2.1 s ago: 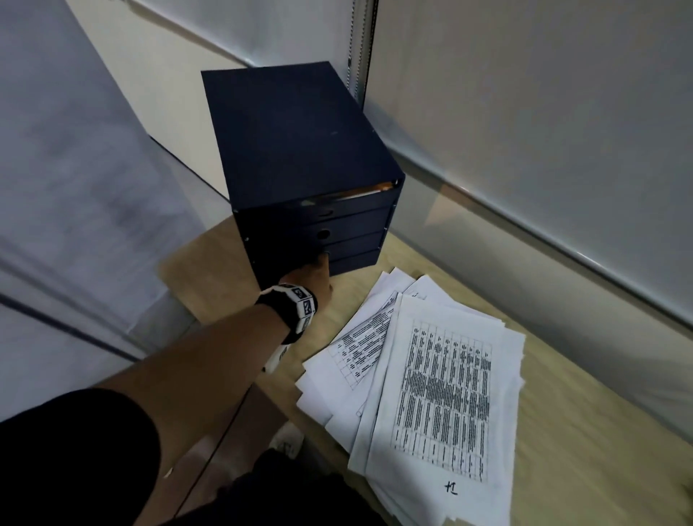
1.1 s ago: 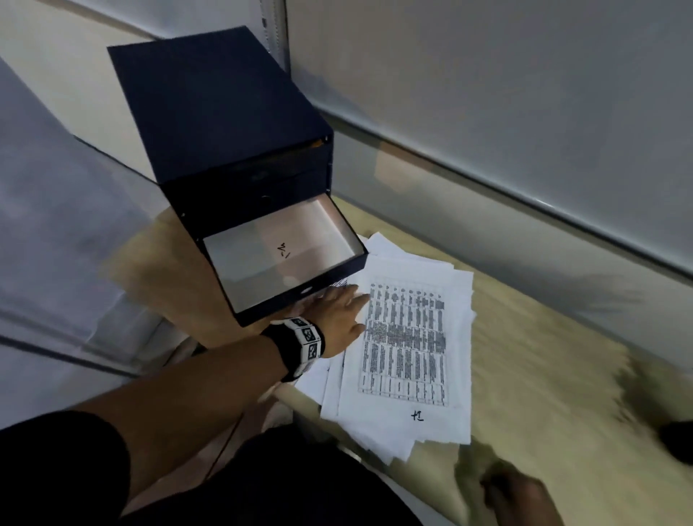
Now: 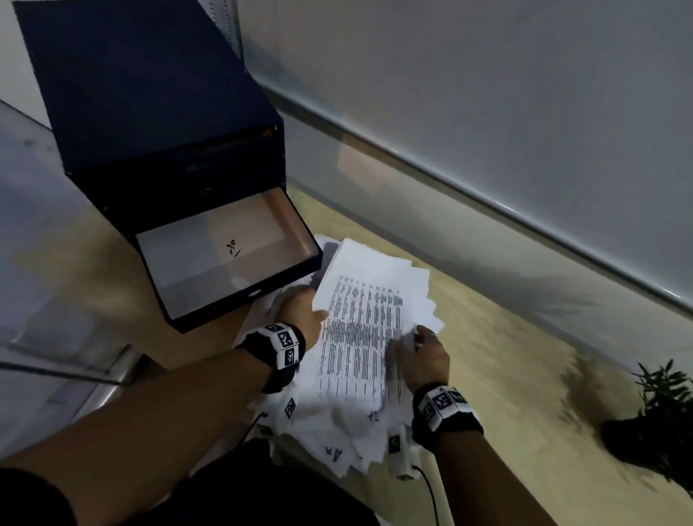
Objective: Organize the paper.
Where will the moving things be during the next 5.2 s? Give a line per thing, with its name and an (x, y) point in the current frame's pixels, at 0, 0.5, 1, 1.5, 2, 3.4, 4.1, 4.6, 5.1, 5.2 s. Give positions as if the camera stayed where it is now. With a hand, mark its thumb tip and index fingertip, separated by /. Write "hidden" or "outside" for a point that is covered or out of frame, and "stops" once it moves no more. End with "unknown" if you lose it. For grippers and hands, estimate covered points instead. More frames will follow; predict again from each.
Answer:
stack of printed papers: (363, 338) (372, 347) (361, 291) (317, 208) (320, 206) (419, 322) (443, 249) (392, 227) (337, 175) (335, 178)
left hand: (325, 308)/(314, 293) (340, 337)/(321, 318) (318, 263)/(310, 242) (266, 198)/(259, 175) (271, 201)/(265, 179) (331, 313)/(327, 316) (368, 260)/(368, 239) (336, 237)/(333, 233) (283, 197)/(279, 195) (280, 198)/(276, 196)
right hand: (403, 342)/(412, 335) (400, 364)/(408, 366) (416, 334)/(419, 346) (336, 340)/(381, 323) (373, 362)/(420, 356) (468, 343)/(475, 342) (475, 270)/(477, 273) (360, 352)/(426, 343) (367, 347)/(411, 336) (377, 347)/(409, 335)

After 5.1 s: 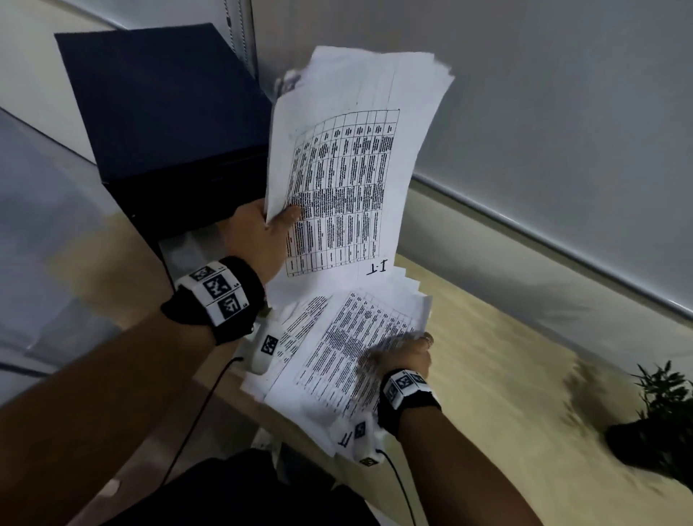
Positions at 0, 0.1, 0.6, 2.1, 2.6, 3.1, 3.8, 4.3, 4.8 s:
stack of printed papers: (346, 184) (345, 187) (339, 192) (373, 321) (331, 171) (335, 175) (380, 337) (380, 335) (417, 287)
left hand: (297, 204)/(293, 203) (295, 205)/(291, 204) (295, 212)/(290, 201) (347, 303)/(334, 272) (292, 190)/(279, 163) (295, 192)/(283, 164) (353, 317)/(332, 292) (351, 313)/(334, 315) (375, 286)/(370, 262)
right hand: (374, 350)/(416, 340) (383, 350)/(414, 339) (384, 337)/(402, 349) (433, 332)/(441, 321) (340, 334)/(407, 329) (375, 343)/(392, 343) (539, 278)/(569, 286) (426, 341)/(428, 332) (443, 307)/(470, 296)

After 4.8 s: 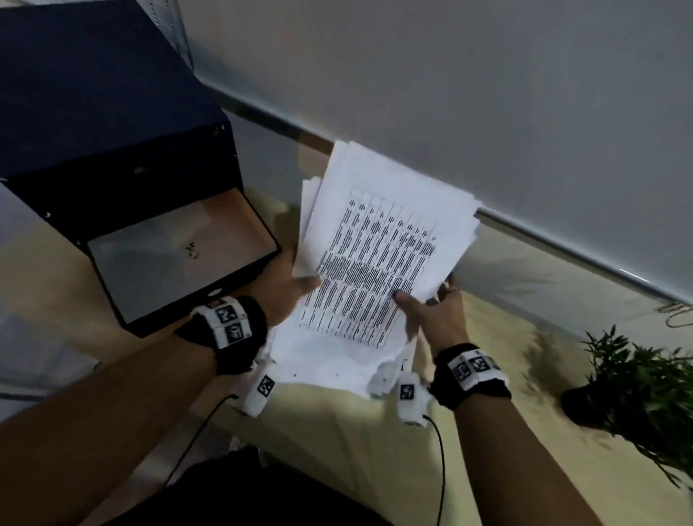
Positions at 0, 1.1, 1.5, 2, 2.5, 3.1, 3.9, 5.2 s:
stack of printed papers: (368, 271) (363, 252) (360, 248) (354, 252) (362, 266) (359, 262) (362, 261) (373, 263)
left hand: (323, 274)/(318, 249) (335, 221)/(319, 196) (306, 166)/(312, 180) (340, 197)/(342, 165) (339, 238)/(304, 175) (314, 177)/(309, 185) (305, 158)/(309, 148) (342, 227)/(328, 206)
right hand: (394, 290)/(423, 276) (447, 200)/(452, 194) (459, 208)/(457, 195) (416, 222)/(428, 196) (424, 253)/(475, 217) (445, 216)/(452, 219) (416, 242)/(449, 225) (445, 238)/(468, 232)

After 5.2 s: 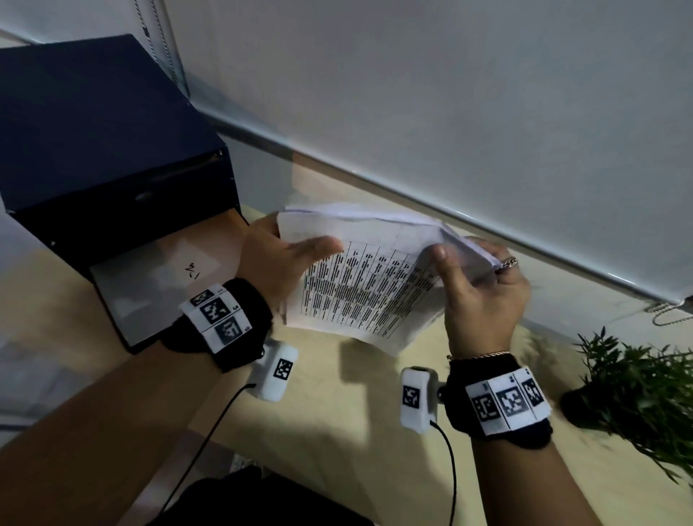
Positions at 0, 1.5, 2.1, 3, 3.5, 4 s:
stack of printed papers: (370, 278) (366, 275) (372, 267) (381, 257) (374, 298) (372, 300)
left hand: (339, 244)/(325, 225) (335, 273)/(325, 262) (321, 238)/(310, 228) (307, 212)/(302, 201) (306, 274)/(302, 265) (301, 253)/(304, 255)
right hand: (437, 251)/(458, 245) (394, 283)/(405, 275) (409, 276)/(423, 260) (465, 276)/(489, 265) (446, 307)/(459, 301) (455, 300)/(456, 296)

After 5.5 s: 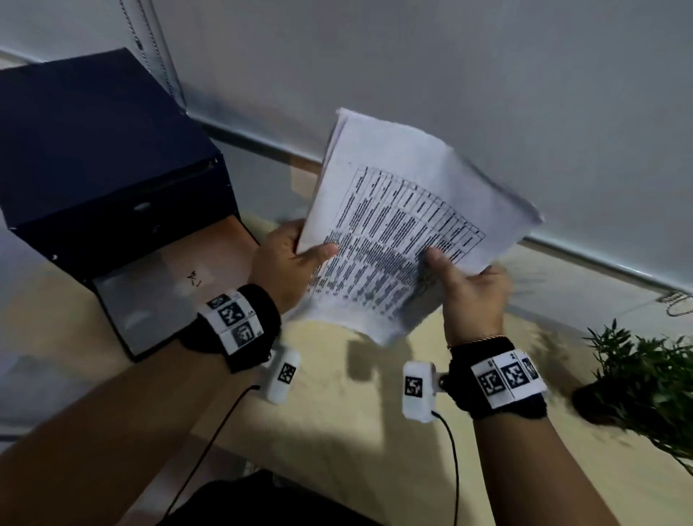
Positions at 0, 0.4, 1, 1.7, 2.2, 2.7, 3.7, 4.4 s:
stack of printed papers: (395, 233) (369, 276) (363, 276) (366, 279) (364, 272) (363, 266) (366, 294) (363, 348)
left hand: (334, 243)/(330, 229) (340, 277)/(316, 249) (323, 222)/(325, 201) (334, 262)/(329, 245) (331, 264)/(326, 245) (329, 210)/(322, 206) (305, 290)/(299, 280) (295, 318)/(290, 317)
right hand: (432, 255)/(438, 249) (399, 283)/(406, 275) (421, 247)/(429, 225) (402, 282)/(413, 267) (395, 294)/(399, 290) (440, 285)/(456, 287) (421, 321)/(432, 324) (438, 359)/(436, 357)

